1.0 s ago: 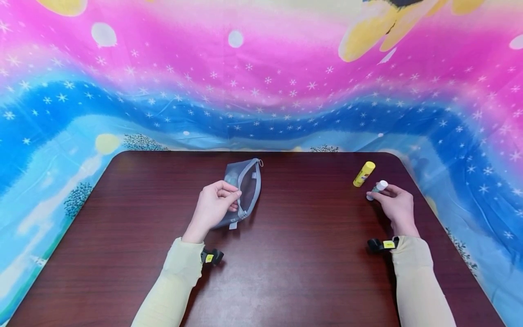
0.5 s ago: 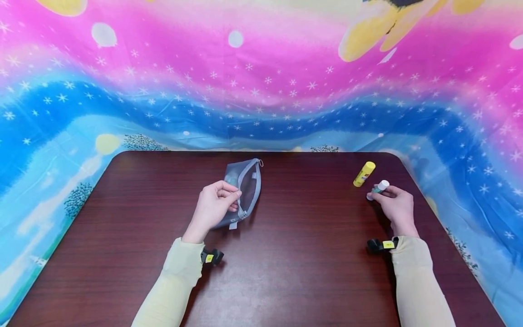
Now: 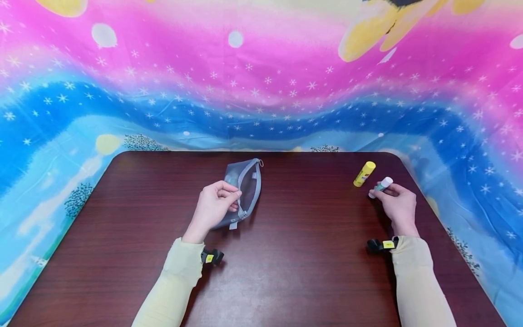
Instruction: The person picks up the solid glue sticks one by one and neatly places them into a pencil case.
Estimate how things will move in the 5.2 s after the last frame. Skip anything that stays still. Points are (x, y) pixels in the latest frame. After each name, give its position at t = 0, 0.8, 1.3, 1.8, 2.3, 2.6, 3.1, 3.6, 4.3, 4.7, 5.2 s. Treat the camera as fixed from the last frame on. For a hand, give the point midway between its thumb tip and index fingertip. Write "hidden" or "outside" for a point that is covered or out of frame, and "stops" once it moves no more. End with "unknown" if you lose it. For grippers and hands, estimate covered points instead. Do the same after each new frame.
white and green glue stick: (381, 187) (374, 182) (369, 181) (365, 178) (358, 174) (352, 172) (339, 169) (330, 166) (313, 167) (306, 169) (295, 171)
right hand: (379, 188) (374, 184) (371, 181) (368, 178) (359, 175) (353, 173) (341, 168) (331, 165) (314, 166) (307, 169) (296, 170)

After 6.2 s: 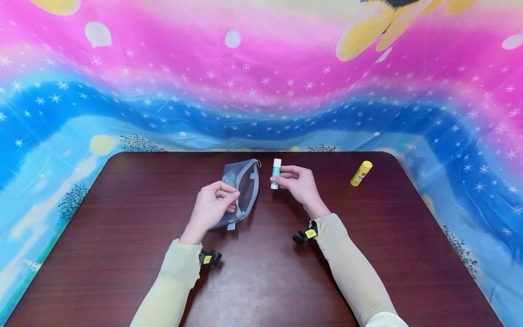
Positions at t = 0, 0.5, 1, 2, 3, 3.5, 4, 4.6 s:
white and green glue stick: (275, 174) (270, 175) (260, 180) hidden hidden hidden hidden hidden
right hand: (278, 174) (271, 175) (262, 180) (275, 172) (308, 157) (323, 153) (338, 150) (359, 150)

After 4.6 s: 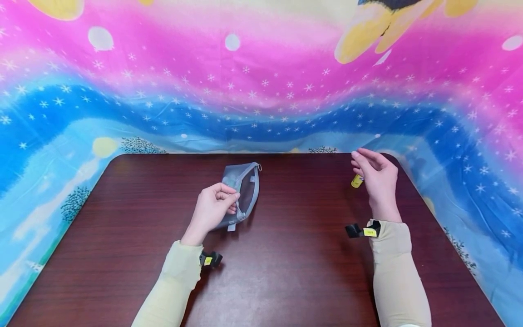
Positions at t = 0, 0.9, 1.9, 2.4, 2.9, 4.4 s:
right hand: (359, 151) (379, 152) (378, 162) (371, 169) (366, 175) (364, 173)

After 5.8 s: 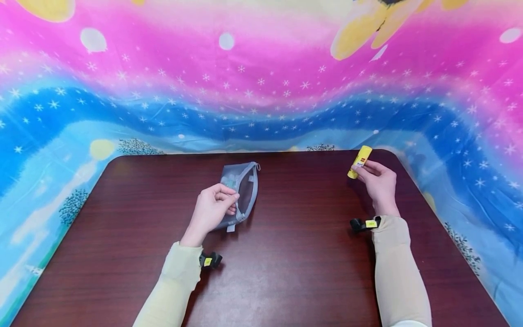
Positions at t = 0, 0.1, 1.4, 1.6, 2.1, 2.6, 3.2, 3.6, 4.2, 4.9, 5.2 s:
yellow glue stick: (360, 162) (359, 161) (335, 158) (328, 159) (314, 162) (300, 165) (285, 168) (276, 172) (268, 179) (261, 184) (258, 185)
right hand: (361, 164) (361, 163) (337, 159) (330, 161) (317, 163) (302, 166) (287, 169) (278, 174) (270, 180) (263, 185) (261, 185)

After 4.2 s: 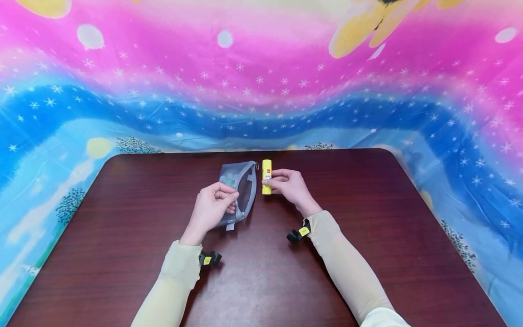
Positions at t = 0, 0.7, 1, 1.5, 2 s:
yellow glue stick: (266, 177) (259, 183) (257, 184) (254, 185) (242, 190)
right hand: (268, 178) (261, 184) (259, 183) (256, 184) (260, 180)

